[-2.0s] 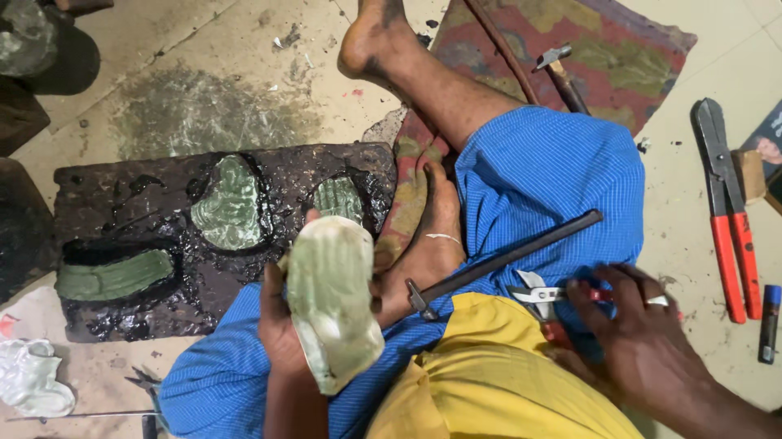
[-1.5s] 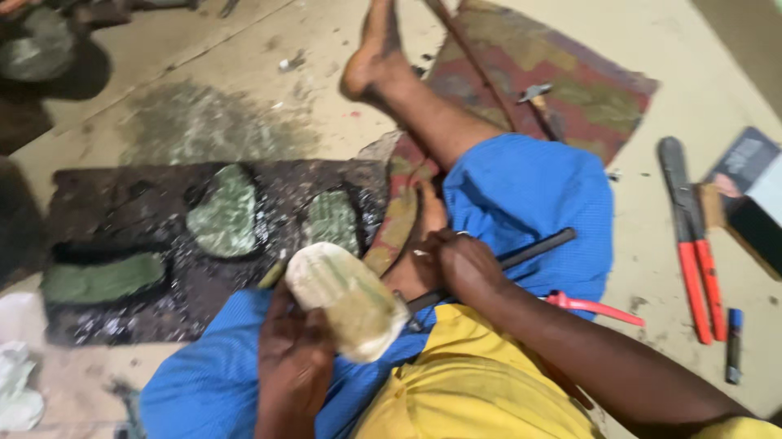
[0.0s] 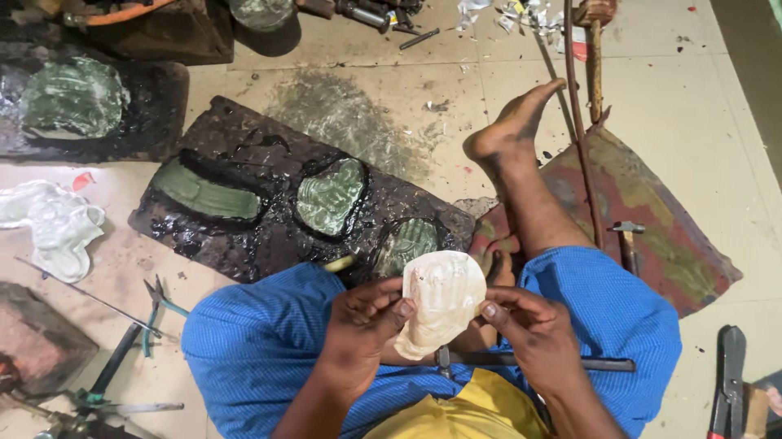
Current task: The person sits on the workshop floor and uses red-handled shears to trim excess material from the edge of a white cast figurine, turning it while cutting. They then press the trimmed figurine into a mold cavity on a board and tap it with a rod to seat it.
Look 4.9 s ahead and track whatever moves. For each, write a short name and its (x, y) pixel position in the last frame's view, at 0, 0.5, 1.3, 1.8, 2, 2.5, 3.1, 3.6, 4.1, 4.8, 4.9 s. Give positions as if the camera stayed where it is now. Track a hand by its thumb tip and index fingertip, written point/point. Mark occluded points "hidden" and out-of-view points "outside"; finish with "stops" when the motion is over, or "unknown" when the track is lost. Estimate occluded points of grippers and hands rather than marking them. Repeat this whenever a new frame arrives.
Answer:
white hand-shaped cast figurine: (440, 302) (444, 313) (442, 312) (433, 311) (433, 310) (430, 317) (432, 305) (430, 311) (429, 316) (433, 327) (433, 326)
left hand: (409, 307)/(412, 285) (405, 308)/(416, 287) (406, 314)/(415, 282) (399, 308)/(408, 277) (398, 307)/(405, 275) (393, 307)/(402, 282) (393, 311)/(398, 274) (393, 310)/(399, 276) (391, 311)/(401, 283) (405, 319)/(423, 303) (404, 316)/(421, 299)
right hand: (487, 309)/(479, 298) (496, 314)/(488, 300) (493, 311)/(483, 293) (480, 321)/(464, 301) (480, 325)/(468, 310) (478, 332)/(465, 318) (481, 329)/(470, 315) (479, 333)/(468, 318) (479, 333)/(466, 318) (473, 341)/(460, 323) (474, 343)/(461, 325)

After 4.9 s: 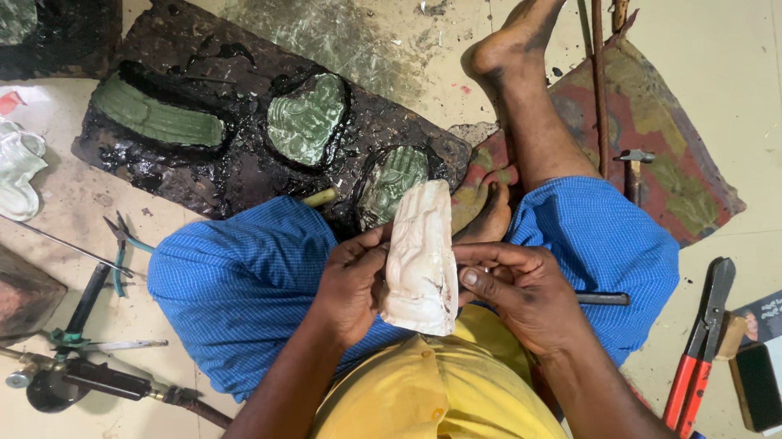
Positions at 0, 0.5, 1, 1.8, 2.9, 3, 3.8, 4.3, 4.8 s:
white hand-shaped cast figurine: (422, 259) (423, 265) (429, 265) (418, 237) (412, 238) (411, 239) (429, 235) (428, 241) (434, 249)
left hand: (390, 249)/(409, 230) (396, 252)/(408, 223) (406, 255)/(416, 221) (378, 242)/(377, 205) (371, 253)/(358, 199) (371, 255)/(359, 203) (401, 267)/(398, 221) (413, 273)/(412, 232) (428, 280)/(428, 245)
right hand: (467, 276)/(453, 257) (468, 279)/(453, 259) (469, 276)/(452, 260) (476, 280)/(459, 248) (471, 284)/(460, 255) (470, 280)/(460, 252) (466, 269)/(458, 240) (457, 277)/(447, 245) (445, 272)/(438, 250)

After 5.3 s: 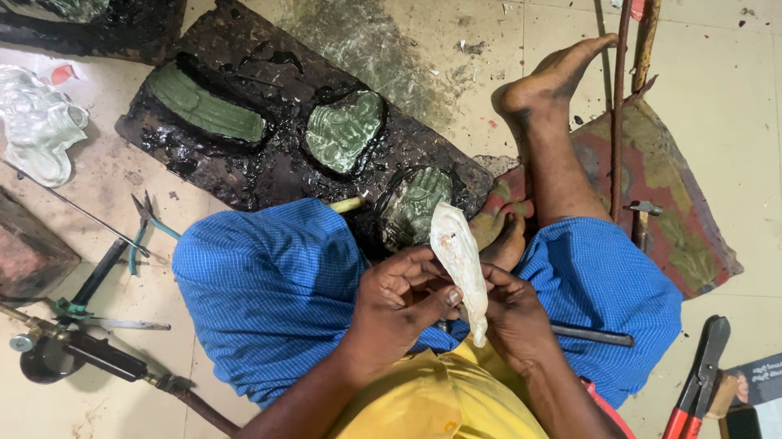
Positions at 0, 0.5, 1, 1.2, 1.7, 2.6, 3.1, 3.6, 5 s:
white hand-shaped cast figurine: (461, 267) (472, 270) (472, 270) (470, 272) (469, 274) (462, 272) (446, 212) (425, 209) (425, 171)
left hand: (456, 293)/(456, 256) (463, 308)/(466, 268) (449, 299)/(457, 264) (442, 294)/(452, 259) (438, 290)/(449, 254) (447, 283)/(458, 250) (424, 226)/(425, 203) (414, 211)/(412, 180) (436, 198)/(434, 163)
right hand: (465, 293)/(460, 269) (477, 282)/(474, 260) (495, 292)/(496, 269) (496, 301)/(497, 278) (497, 307)/(499, 287) (481, 290)/(492, 254) (471, 237)/(468, 234) (448, 247)/(448, 243) (443, 256)/(441, 237)

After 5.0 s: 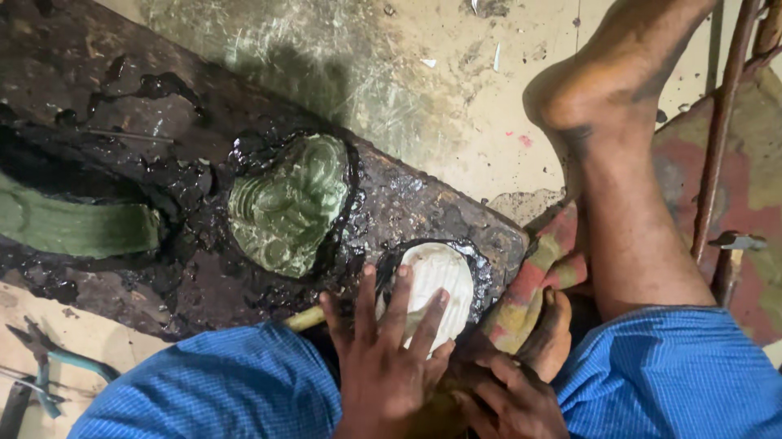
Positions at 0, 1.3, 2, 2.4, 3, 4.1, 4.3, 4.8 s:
white hand-shaped cast figurine: (429, 298) (443, 329) (462, 349) (449, 344) (444, 355) (442, 341) stops
left hand: (449, 341)/(443, 293) (461, 365)/(407, 301) (488, 376)/(433, 319) (473, 376)/(423, 303) (466, 385)/(426, 288) (458, 370)/(428, 281) (457, 367)/(422, 275) (450, 373)/(422, 279)
right hand: (463, 397)/(458, 370) (474, 431)/(470, 409) outside outside outside/(489, 402) outside/(482, 407) outside/(501, 411) outside

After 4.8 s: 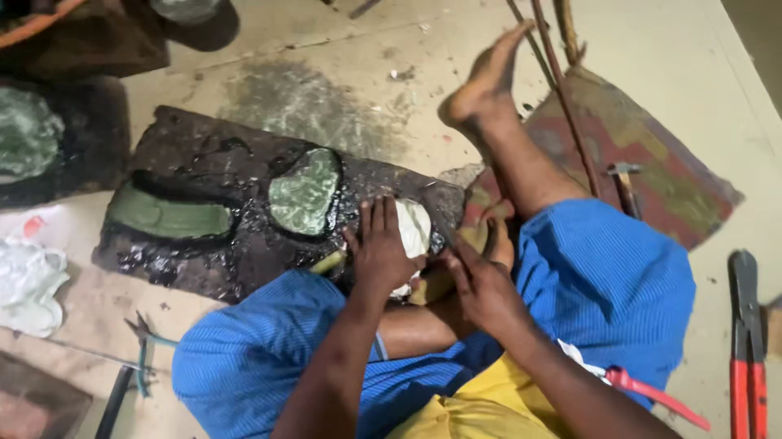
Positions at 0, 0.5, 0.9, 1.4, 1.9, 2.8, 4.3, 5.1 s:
long black-handled hammer: (462, 254) (482, 235) (477, 240) (479, 244) (439, 284) (451, 281) (461, 240) (455, 240)
left hand: (424, 265)/(386, 196) (425, 263)/(379, 199) (427, 262)/(379, 200) (427, 260)/(383, 199) (426, 261)/(383, 199) (426, 263)/(382, 200) (414, 259)/(369, 216) (415, 261)/(370, 214)
right hand: (448, 261)/(451, 228) (472, 252)/(466, 228) (464, 249)/(465, 243) (459, 251)/(460, 236) (439, 260)/(435, 258) (447, 261)/(434, 259) (463, 262)/(440, 218) (467, 267)/(443, 227)

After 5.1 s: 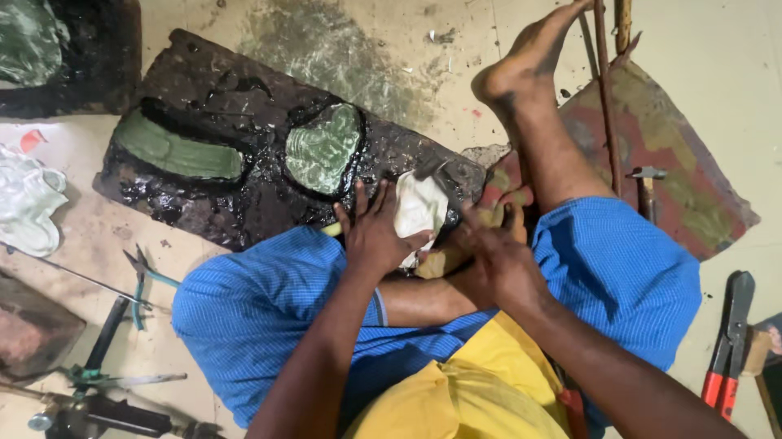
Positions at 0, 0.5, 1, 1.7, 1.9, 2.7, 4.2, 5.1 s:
white hand-shaped cast figurine: (420, 212) (417, 209) (403, 212) (409, 209) (407, 208) (404, 211) (406, 212) (429, 199)
long black-handled hammer: (472, 222) (481, 193) (504, 164) (452, 151) (456, 139) (463, 139) (502, 163) (506, 178)
left hand: (430, 237)/(391, 183) (428, 236)/(381, 182) (467, 261)/(455, 218) (457, 256)/(448, 232) (451, 248)/(446, 219) (453, 245)/(453, 212) (456, 250)/(446, 229) (446, 215)/(404, 170)
right hand: (483, 251)/(467, 208) (487, 231)/(466, 190) (488, 182)/(461, 144) (442, 166)/(394, 146) (452, 174)/(405, 159) (447, 140)/(403, 131) (493, 193)/(475, 165) (497, 182)/(490, 152)

